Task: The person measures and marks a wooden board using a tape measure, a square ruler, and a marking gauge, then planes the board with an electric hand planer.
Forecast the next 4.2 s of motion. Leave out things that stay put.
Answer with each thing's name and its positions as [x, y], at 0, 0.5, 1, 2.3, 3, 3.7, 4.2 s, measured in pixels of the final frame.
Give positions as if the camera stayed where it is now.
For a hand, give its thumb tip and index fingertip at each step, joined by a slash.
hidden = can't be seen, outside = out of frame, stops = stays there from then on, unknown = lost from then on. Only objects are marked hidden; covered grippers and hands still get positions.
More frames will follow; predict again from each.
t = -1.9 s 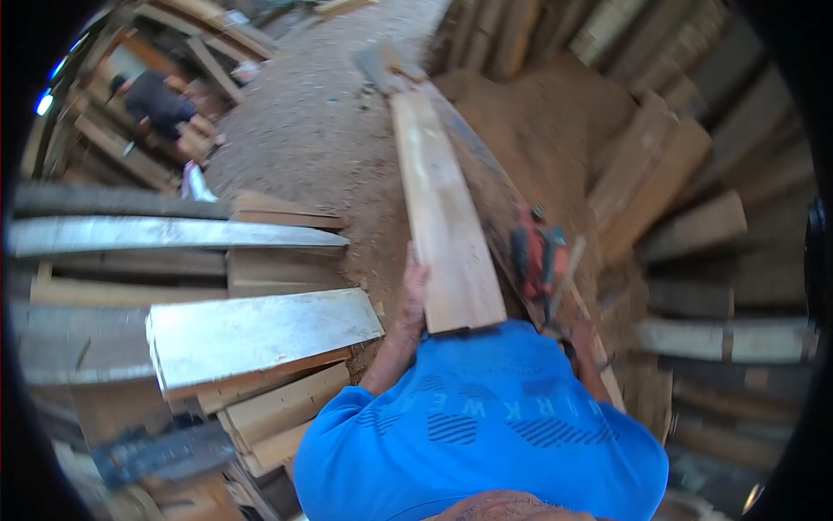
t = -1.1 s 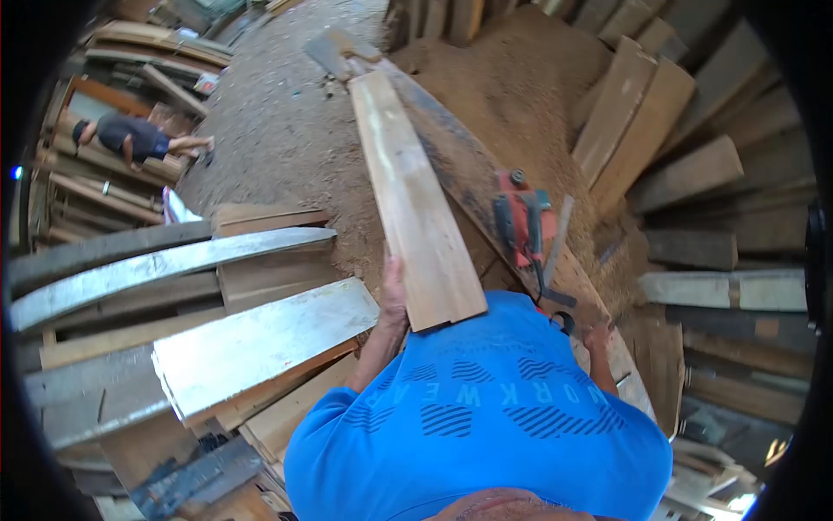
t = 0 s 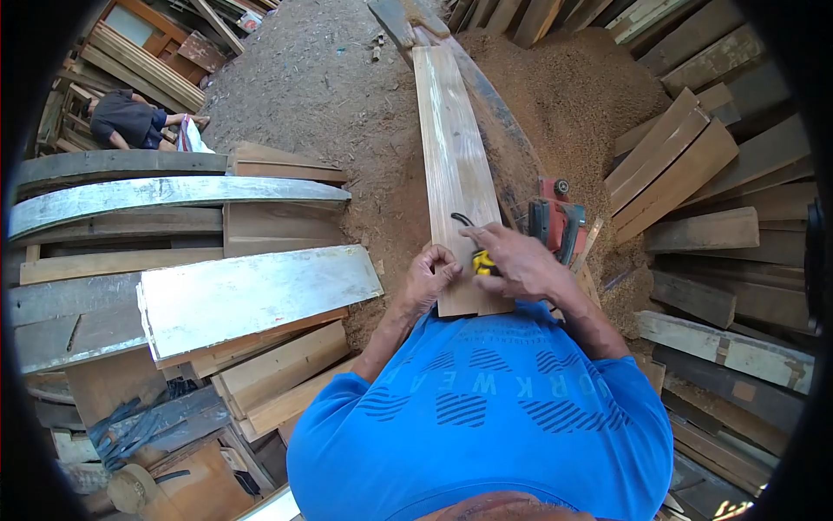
wooden board with one dark face: [457, 169] [457, 171] [457, 174] [463, 180] [460, 174] [497, 164] [496, 156]
yellow tape measure: [484, 263] [471, 269] [542, 244] [542, 248] [596, 245] [597, 318] [595, 349]
left hand: [458, 266]/[455, 259] [456, 265]/[461, 257] [426, 251]/[425, 252] [429, 248]/[442, 248] [445, 250]/[464, 239] [522, 259]/[515, 242] [525, 232]/[507, 207]
right hand: [485, 279]/[472, 226] [467, 285]/[454, 227] [541, 257]/[528, 234] [542, 263]/[531, 236] [591, 250]/[596, 229] [582, 335]/[601, 328] [603, 337]/[603, 340]

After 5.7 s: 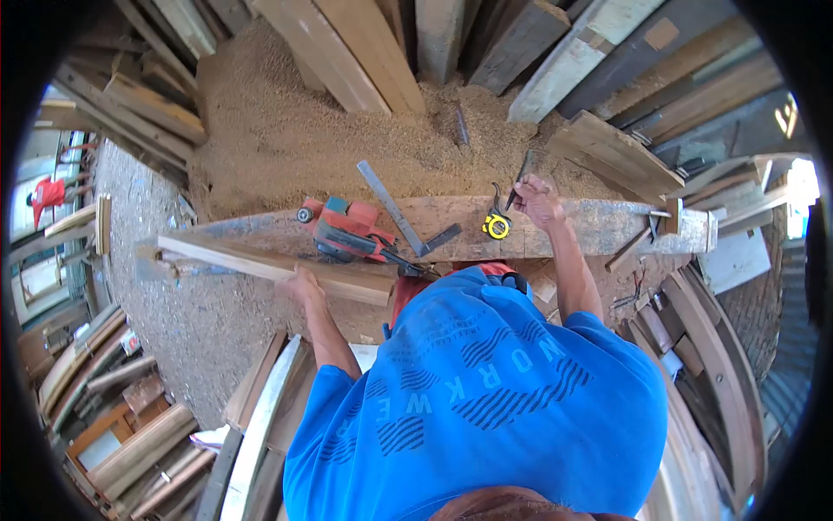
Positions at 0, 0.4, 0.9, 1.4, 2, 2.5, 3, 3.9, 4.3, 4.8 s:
wooden board with one dark face: [260, 264] [273, 276] stops
black pen: [518, 181] [456, 239] [469, 300] [505, 290] [587, 290] [582, 303] [579, 337] [661, 251] hidden hidden
left hand: [300, 263]/[288, 273] [295, 246]/[278, 236] [441, 298]/[440, 294] [472, 296]/[472, 298] [598, 269]/[596, 272] [591, 283]/[587, 285] [552, 274]/[549, 258] [562, 289]/[555, 279] [579, 314]/[571, 315] [505, 305]/[499, 304]
right hand: [515, 185]/[515, 186] [468, 255]/[466, 248] [486, 312]/[479, 299] [511, 293]/[502, 287] [585, 302]/[577, 306] [580, 320]/[571, 326] [579, 336]/[575, 339] [654, 256]/[655, 254] [653, 235]/[652, 235] [636, 249]/[635, 248]

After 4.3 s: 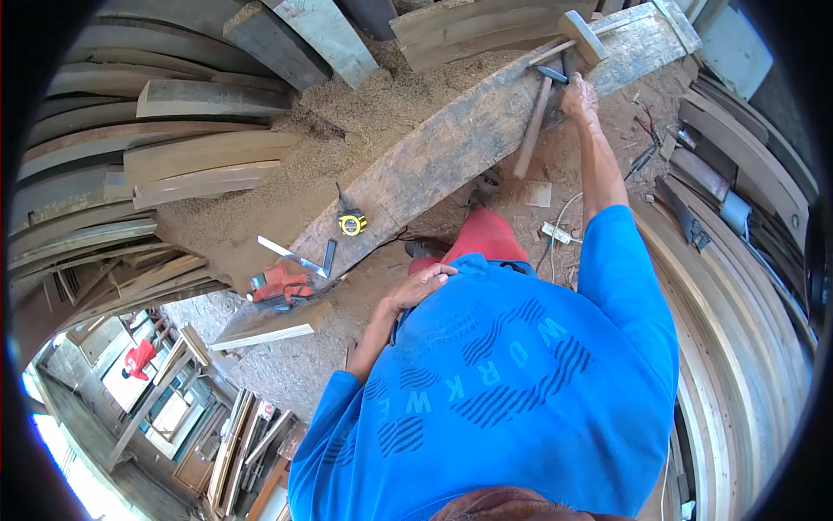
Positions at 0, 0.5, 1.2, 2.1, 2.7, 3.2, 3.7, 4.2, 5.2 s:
wooden board with one dark face: [267, 328] [267, 328] [257, 335] [294, 376] [298, 377] [299, 377] [286, 364] [278, 347] [284, 333]
black pen: hidden hidden [257, 319] [271, 388] [286, 391] [286, 377] [293, 232] [374, 177] [414, 155]
left hand: [447, 278]/[456, 273] [394, 290]/[402, 284] [270, 332]/[276, 320] [332, 403]/[337, 383] [334, 403]/[338, 384] [334, 405]/[338, 382] [319, 371]/[313, 380] [314, 336]/[304, 357] [316, 336]/[324, 327]
right hand: [569, 85]/[572, 83] [541, 125]/[545, 122] [254, 325]/[256, 320] [276, 396]/[278, 392] [292, 398]/[294, 394] [290, 383]/[293, 378] [295, 243]/[310, 234] [374, 191]/[388, 177] [422, 173]/[433, 158]

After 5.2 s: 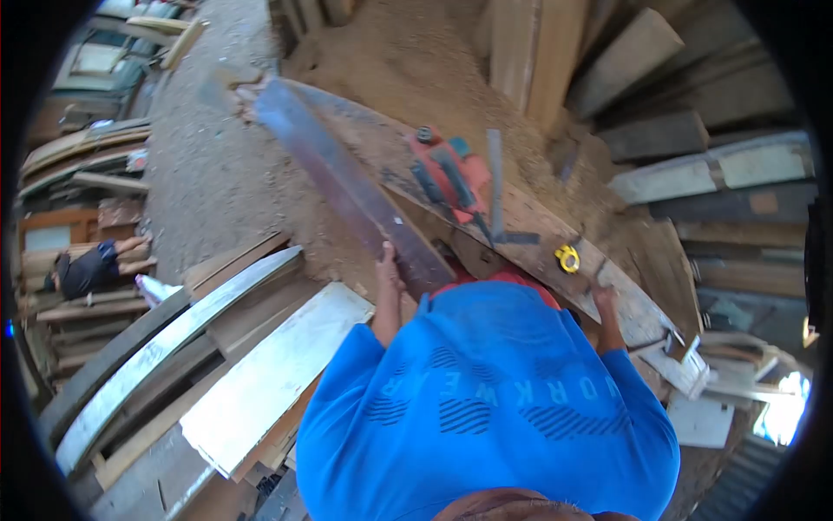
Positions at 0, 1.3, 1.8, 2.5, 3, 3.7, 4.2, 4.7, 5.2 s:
wooden board with one dark face: [349, 185] [340, 170] [343, 169] [360, 155] [357, 153] [360, 151] stops
yellow tape measure: [568, 258] [568, 258] [568, 258] [568, 258] [568, 258] [568, 258] [542, 250] [475, 244] [548, 280]
black pen: [597, 274] [502, 176] hidden hidden [634, 328] hidden hidden hidden hidden
red electric hand planer: [449, 176] [449, 176] [478, 192] [625, 300] stops
left hand: [388, 242]/[394, 241] [384, 207]/[390, 218] [372, 214]/[383, 213] [420, 193]/[426, 216] [423, 195]/[430, 216] [435, 202]/[431, 210] [466, 251]/[466, 249] [459, 242]/[460, 243] [263, 190]/[278, 193]
right hand: [589, 286]/[598, 288] [490, 191]/[497, 174] [486, 202]/[491, 189] [626, 308]/[627, 311] [630, 330]/[629, 329] [599, 272]/[612, 259] [543, 244]/[535, 240] [461, 253]/[465, 227] [548, 283]/[538, 265]

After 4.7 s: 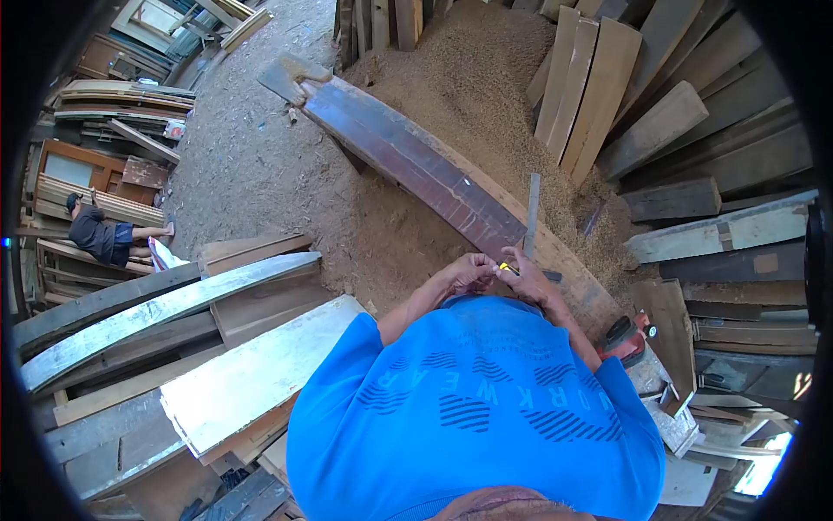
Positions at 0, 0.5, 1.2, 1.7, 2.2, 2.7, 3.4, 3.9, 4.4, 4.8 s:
wooden board with one dark face: [414, 164] [414, 164] [414, 164] [414, 164] [414, 164] [414, 164] [414, 164] [419, 172] [419, 174] [436, 175]
yellow tape measure: [509, 270] [571, 310] [464, 199] [530, 266] [522, 264] [563, 282] [576, 293] stops
wooden marking gauge: [677, 401] [677, 401] [677, 401] [677, 401] [677, 401] [677, 401] [677, 401] [677, 401] [680, 402] [705, 348]
left hand: [495, 265]/[495, 267] [320, 178]/[332, 186] [409, 283]/[409, 288] [420, 280]/[418, 285] [418, 280]/[416, 284] [426, 275]/[423, 279] [462, 256]/[456, 265] [491, 235]/[480, 252] [488, 239]/[476, 249] [494, 250]/[485, 256]
right hand: [500, 272]/[505, 251] [568, 316]/[561, 299] [451, 202]/[456, 197] [522, 273]/[525, 257] [518, 270]/[518, 253] [554, 287]/[563, 275] [584, 301]/[605, 298] [670, 379]/[675, 383] [668, 387]/[667, 388] [687, 371]/[691, 364]

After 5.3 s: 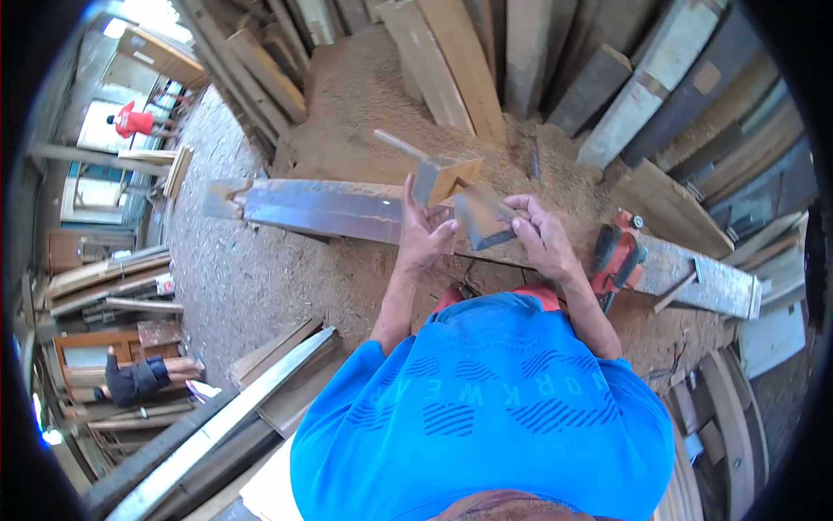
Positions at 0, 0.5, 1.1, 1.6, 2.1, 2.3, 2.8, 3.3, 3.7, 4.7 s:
metal square ruler with black handle: [464, 211] [464, 211] [468, 217] [493, 190] [438, 220] [440, 224] [438, 244] [463, 188] [440, 176] [493, 173]
wooden marking gauge: [445, 180] [348, 216] [317, 267] [326, 266] [366, 264] [363, 260] [334, 232] [286, 264] [318, 266] [327, 263]
left hand: [455, 214]/[422, 179] [347, 230]/[338, 208] [304, 273]/[335, 215] [315, 268]/[344, 222] [339, 260]/[363, 238] [341, 254]/[366, 238] [364, 246]/[357, 225] [299, 266]/[313, 249] [319, 271]/[345, 244] [319, 265]/[343, 245]
right hand: [516, 222]/[509, 207] [485, 233]/[488, 216] [489, 246]/[487, 232] [487, 199]/[487, 205] [450, 242]/[453, 243] [450, 242]/[454, 244] [422, 262]/[429, 270] [449, 214]/[452, 217] [420, 216]/[429, 211] [545, 170]/[538, 180]

